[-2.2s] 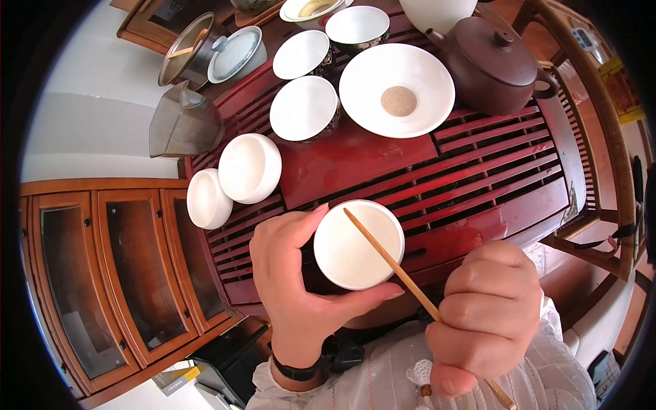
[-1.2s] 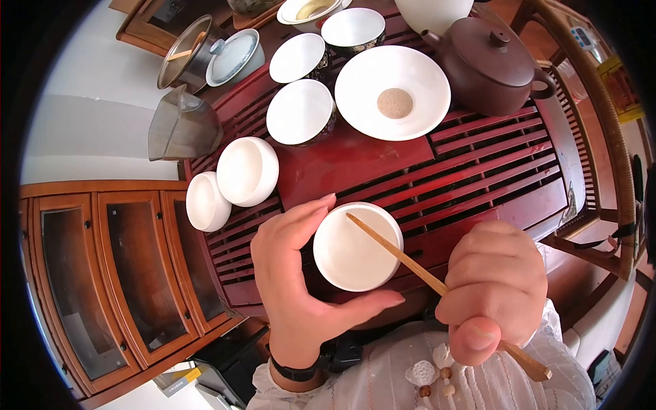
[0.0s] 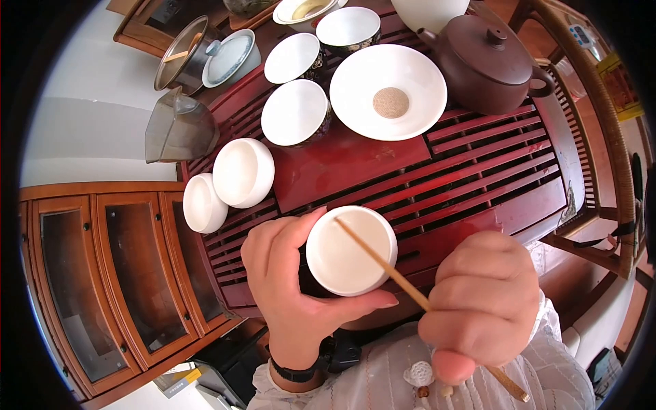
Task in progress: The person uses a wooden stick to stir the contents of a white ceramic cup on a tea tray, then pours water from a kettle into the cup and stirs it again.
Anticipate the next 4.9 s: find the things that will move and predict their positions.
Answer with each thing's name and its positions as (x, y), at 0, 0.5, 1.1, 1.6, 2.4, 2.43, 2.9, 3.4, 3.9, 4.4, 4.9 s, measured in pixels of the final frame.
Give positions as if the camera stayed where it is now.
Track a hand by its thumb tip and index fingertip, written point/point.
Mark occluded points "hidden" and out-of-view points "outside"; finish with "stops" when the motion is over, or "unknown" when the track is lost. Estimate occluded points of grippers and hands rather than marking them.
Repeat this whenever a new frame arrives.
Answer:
wooden stick: (430, 309) (421, 315) (417, 318) stops
right hand: (422, 394)/(423, 321) (415, 400)/(423, 333) (412, 403)/(416, 335) (408, 404)/(415, 334) (417, 403)/(418, 335) (417, 406)/(419, 337) (412, 399)/(414, 335) (412, 398)/(415, 333) (408, 394)/(413, 332) (416, 399)/(416, 334) (409, 397)/(415, 333)

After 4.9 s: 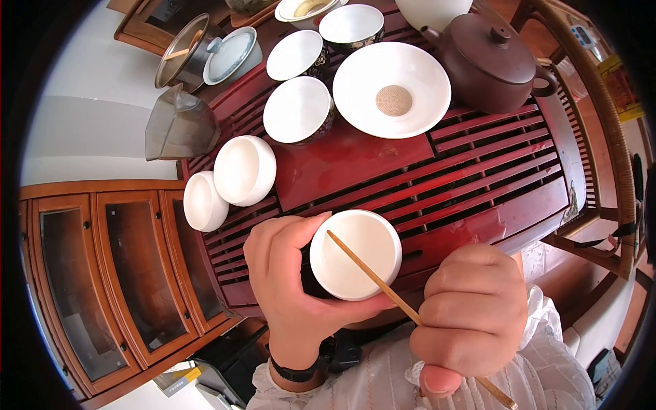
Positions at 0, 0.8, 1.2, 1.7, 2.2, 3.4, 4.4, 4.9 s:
wooden stick: (419, 320) (425, 332) (425, 319) (421, 327) (421, 324) (418, 324) (431, 321) (429, 316)
left hand: (388, 285)/(324, 221) (389, 289)/(323, 220) (388, 286)/(324, 219) (390, 287)/(321, 221) (399, 296)/(317, 223) (400, 297)/(317, 222) (390, 288)/(322, 220) (390, 283)/(323, 215)
right hand: (412, 399)/(417, 333) outside/(423, 343) (435, 409)/(426, 334) outside/(423, 340) (428, 407)/(420, 341) (423, 400)/(420, 339) (421, 381)/(428, 330) (421, 400)/(422, 331)

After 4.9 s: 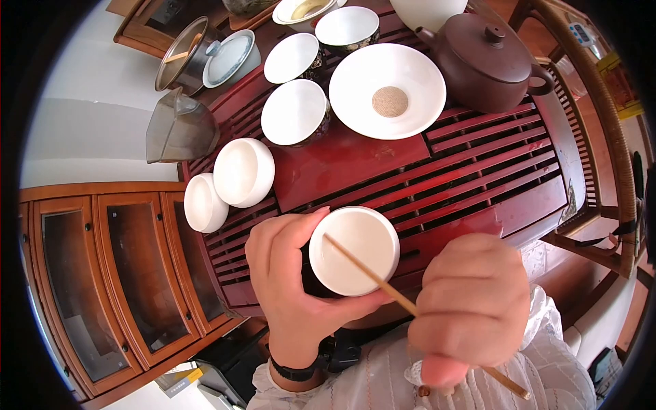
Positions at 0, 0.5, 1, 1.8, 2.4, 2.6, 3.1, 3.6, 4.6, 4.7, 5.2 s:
wooden stick: (423, 315) (464, 281) (447, 299) (437, 299) (439, 300) (443, 297) (437, 304) (434, 308) (436, 300) (434, 308) (433, 308)
white ceramic cup: (354, 251) (374, 237) (368, 239) (363, 240) stops
right hand: (415, 398)/(417, 330) (506, 329)/(462, 297) (477, 355)/(443, 314) (455, 389)/(432, 312) (444, 394)/(428, 316) (458, 385)/(434, 309) (442, 387)/(427, 314) (440, 387)/(426, 314) (454, 388)/(434, 320) (452, 389)/(432, 318) (437, 392)/(425, 317)

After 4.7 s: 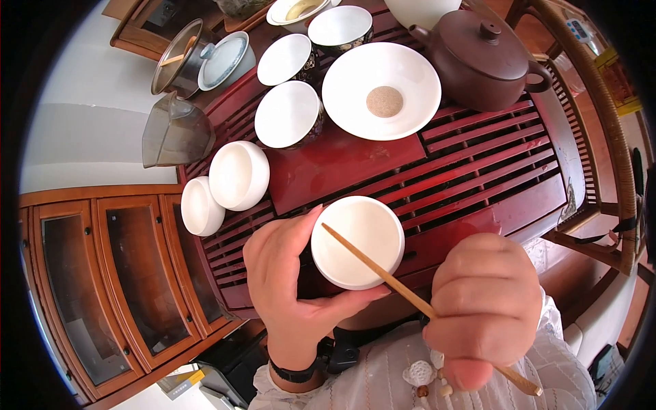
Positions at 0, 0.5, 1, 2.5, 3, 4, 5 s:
right hand: (447, 393)/(428, 321) (432, 397)/(422, 321) (437, 389)/(426, 320) (438, 383)/(430, 319) (433, 404)/(422, 328) (430, 397)/(422, 326) (436, 393)/(428, 322)

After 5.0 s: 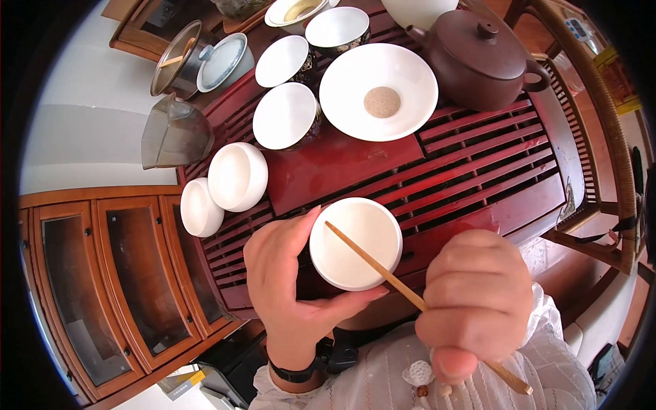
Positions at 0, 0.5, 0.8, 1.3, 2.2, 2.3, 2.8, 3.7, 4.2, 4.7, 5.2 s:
right hand: (432, 394)/(424, 322) (440, 393)/(426, 324) (444, 389)/(431, 323) (434, 378)/(430, 316) (433, 389)/(420, 321) (441, 389)/(423, 323) (440, 387)/(425, 319) (453, 402)/(429, 325) (449, 404)/(427, 328) unknown

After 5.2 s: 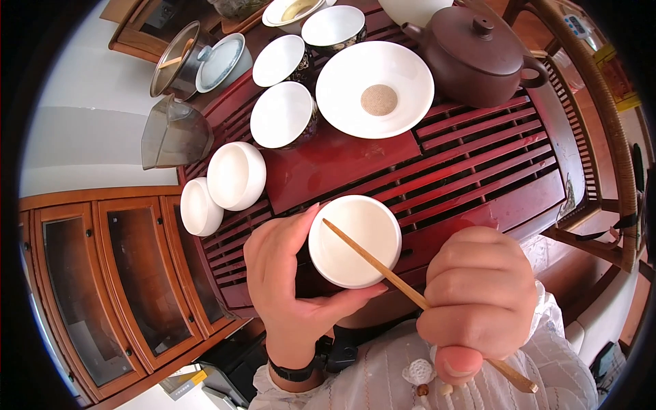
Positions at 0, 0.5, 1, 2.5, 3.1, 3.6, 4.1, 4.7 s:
right hand: (443, 389)/(424, 320) (445, 393)/(426, 321) (439, 387)/(424, 319) (441, 384)/(425, 317) (430, 377)/(424, 312) (453, 391)/(434, 321) (437, 389)/(423, 318) (437, 393)/(428, 320)

